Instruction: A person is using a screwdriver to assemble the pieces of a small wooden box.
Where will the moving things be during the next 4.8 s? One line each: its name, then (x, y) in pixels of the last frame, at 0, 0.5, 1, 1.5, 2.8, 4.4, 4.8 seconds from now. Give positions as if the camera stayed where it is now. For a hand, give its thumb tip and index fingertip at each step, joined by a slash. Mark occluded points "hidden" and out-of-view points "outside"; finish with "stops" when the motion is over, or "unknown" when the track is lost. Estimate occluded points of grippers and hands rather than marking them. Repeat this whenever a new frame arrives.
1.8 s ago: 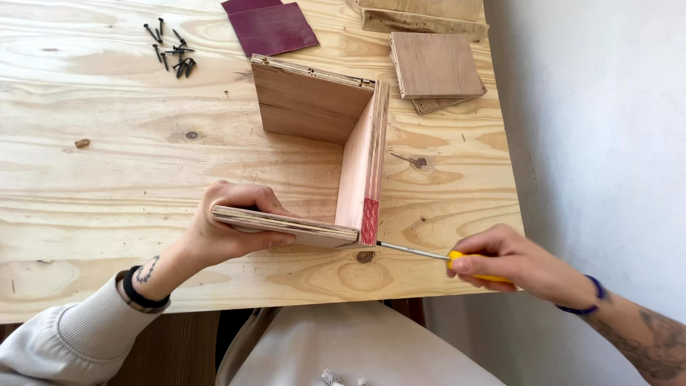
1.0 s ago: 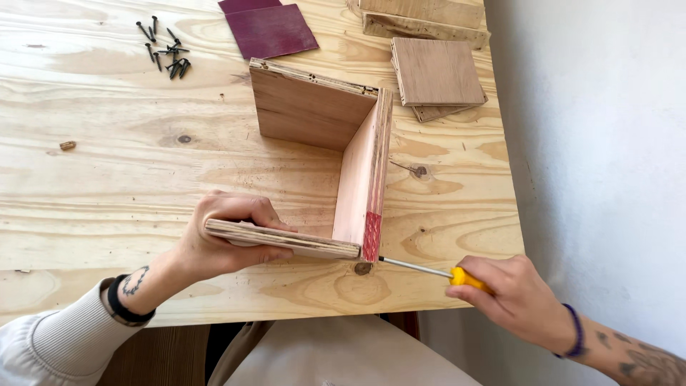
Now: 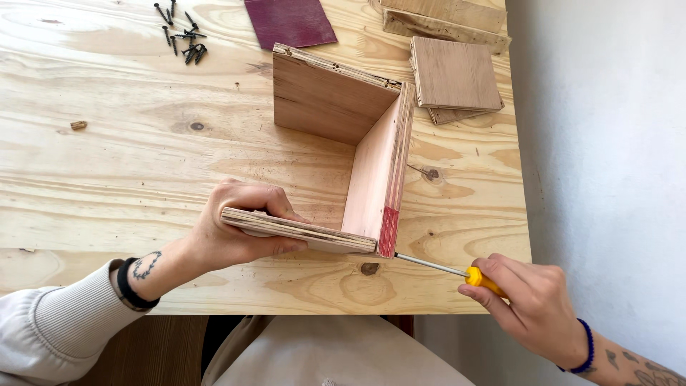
yellow-handled screwdriver: (472, 276) (470, 274) (475, 271) (476, 271) (469, 261) (471, 244) (416, 185)
U-shaped plywood box assembly: (347, 158) (350, 159) (352, 159) (353, 159) (352, 158) (337, 120) (345, 127)
left hand: (306, 244)/(288, 232) (307, 243)/(287, 235) (305, 245)/(294, 232) (306, 245)/(293, 232) (307, 245)/(287, 235) (364, 174)/(360, 179) (484, 36)/(474, 4)
right hand: (466, 289)/(479, 273) (466, 279)/(494, 296) (480, 286)/(486, 266) (458, 278)/(494, 256) (462, 263)/(507, 265) (432, 257)/(448, 260) (356, 214)/(377, 211)

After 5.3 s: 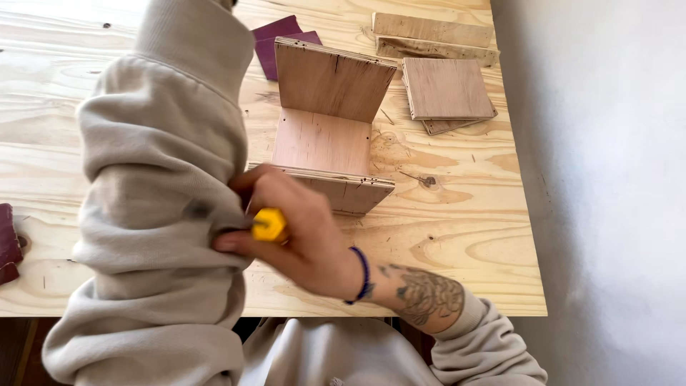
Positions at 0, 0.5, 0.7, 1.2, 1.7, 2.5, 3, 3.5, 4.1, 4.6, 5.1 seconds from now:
yellow-handled screwdriver: (266, 224) (262, 359) (406, 302) (418, 187) (479, 132) (466, 200) (407, 182) (479, 259) (474, 261) stops
U-shaped plywood box assembly: (327, 137) (327, 137) (327, 137) (334, 130) (380, 140) (346, 133) (303, 177) (293, 173) (304, 171) stops
right hand: (221, 244)/(255, 223) (246, 382)/(259, 372) (395, 298)/(381, 294) (377, 193)/(389, 194) (451, 119)/(445, 114) (443, 199)/(440, 194) (394, 219)/(398, 194) (474, 265)/(489, 259) (480, 260)/(487, 261) (481, 259)/(486, 262) (474, 265)/(478, 265)

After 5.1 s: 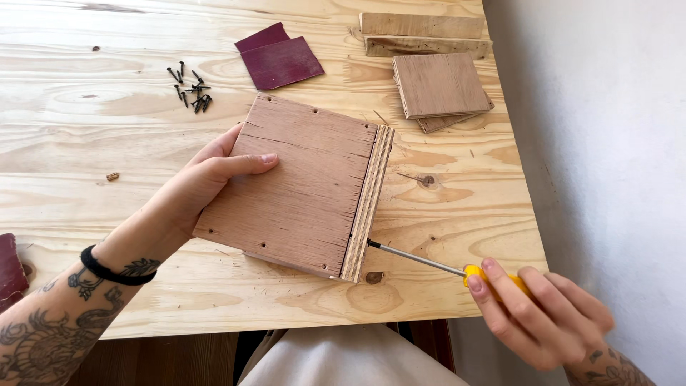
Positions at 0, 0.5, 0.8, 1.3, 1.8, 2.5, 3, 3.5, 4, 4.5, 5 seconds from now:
yellow-handled screwdriver: (469, 276) (470, 273) (473, 269) (472, 271) (470, 273) (482, 272) (502, 250) (485, 210) (485, 212) (480, 204) (487, 199)
left hand: (272, 160)/(283, 137) (284, 173)/(281, 136) (286, 173)/(283, 139) (284, 169)/(285, 137) (283, 169)/(284, 137) (285, 170)/(283, 140) (286, 173)/(288, 139) (283, 174)/(287, 141) (281, 167)/(296, 128) (298, 170)/(300, 133) (309, 155)/(302, 118)
right hand: (473, 279)/(477, 279) (462, 277)/(479, 264) (467, 288)/(480, 261) (471, 278)/(485, 255) (471, 289)/(476, 265) (478, 285)/(497, 269) (500, 272)/(505, 241) (482, 226)/(488, 194) (481, 227)/(490, 198) (480, 212)/(482, 195) (489, 202)/(503, 192)

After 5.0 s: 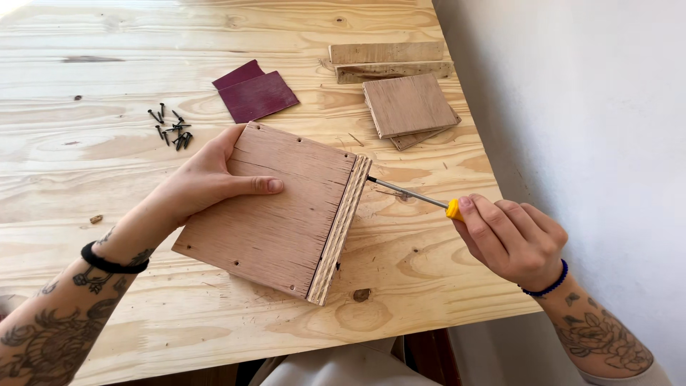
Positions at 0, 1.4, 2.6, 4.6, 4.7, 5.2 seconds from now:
yellow-handled screwdriver: (451, 209) (449, 207) (470, 104) hidden (586, 114) (414, 174)
U-shaped plywood box assembly: (278, 212) (260, 227) (300, 211) (275, 212) stops
square plywood panel: (409, 105) (409, 105) (409, 104) hidden (461, 166) (309, 186)
left hand: (280, 183)/(273, 149) (262, 176)/(277, 152) (262, 243)/(265, 255) (199, 126)/(203, 109) (186, 133)/(194, 114) (264, 217)/(265, 194)
right hand: (454, 212)/(464, 201) (445, 226)/(460, 229) (441, 109)/(452, 105) unknown

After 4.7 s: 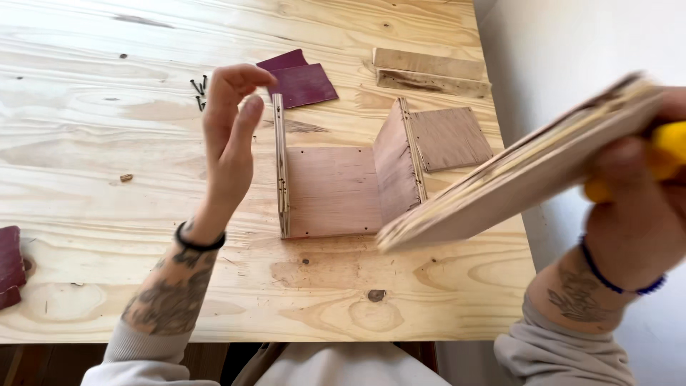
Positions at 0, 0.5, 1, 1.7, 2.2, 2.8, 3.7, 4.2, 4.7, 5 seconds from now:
yellow-handled screwdriver: (667, 145) (494, 174) (572, 193) (478, 109) (479, 121) (508, 164) (521, 190) (532, 167) (521, 154) (524, 168)
square plywood panel: (525, 177) (375, 171) (413, 181) (400, 162) (370, 167) (375, 179) (385, 194) (388, 170) (387, 159) (386, 172)
left hand: (261, 101)/(270, 85) (324, 194)/(329, 172) (328, 168)/(344, 154) (322, 142)/(325, 84) (307, 172)/(308, 68) (307, 195)/(311, 148) (317, 202)/(310, 170) (316, 200)/(305, 162) (322, 202)/(292, 203) (307, 221)/(297, 211)
right hand: (622, 136)/(645, 103) (452, 167)/(453, 139) (489, 183)/(504, 163) (444, 113)/(433, 111) (439, 128)/(426, 115) (455, 167)/(460, 143) (467, 186)/(477, 159) (488, 161)/(489, 137) (479, 154)/(481, 129) (474, 164)/(474, 140)

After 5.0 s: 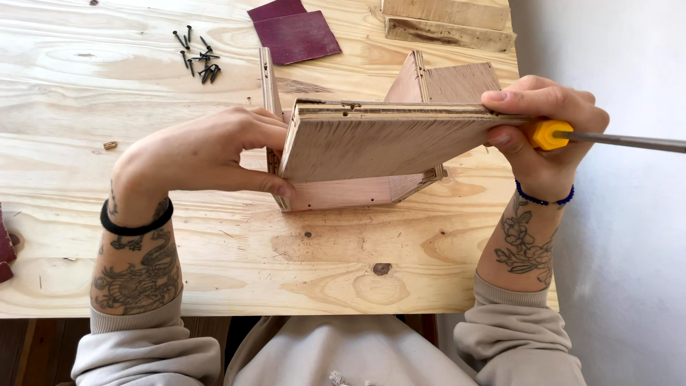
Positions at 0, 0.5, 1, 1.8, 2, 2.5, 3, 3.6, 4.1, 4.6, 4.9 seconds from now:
yellow-handled screwdriver: (552, 134) (533, 132) (490, 146) (475, 169) (470, 173) (468, 175) (457, 170) (457, 182) (462, 188) (461, 188) (455, 192)
U-shaped plywood box assembly: (343, 155) (345, 152) (340, 142) (342, 135) stops
square plywood panel: (388, 139) (375, 148) (362, 160) (357, 170) (355, 175) (355, 176) (349, 177) (352, 179) (360, 184) stops
left hand: (296, 197)/(285, 186) (299, 200)/(296, 187) (293, 192)/(255, 165) (294, 194)/(307, 146) (295, 192)/(308, 144) (293, 185)/(311, 148) (283, 194)/(300, 146) (292, 181)/(303, 150) (297, 180)/(314, 154) (305, 182)/(312, 160) (309, 190)/(303, 170)
right hand: (491, 129)/(494, 99) (471, 137)/(473, 106) (440, 144)/(436, 122) (429, 161)/(428, 143) (426, 164)/(426, 148) (426, 169)/(422, 149) (420, 162)/(410, 148) (421, 173)/(414, 147) (422, 177)/(419, 157) (425, 176)/(423, 155) (419, 178)/(414, 158)

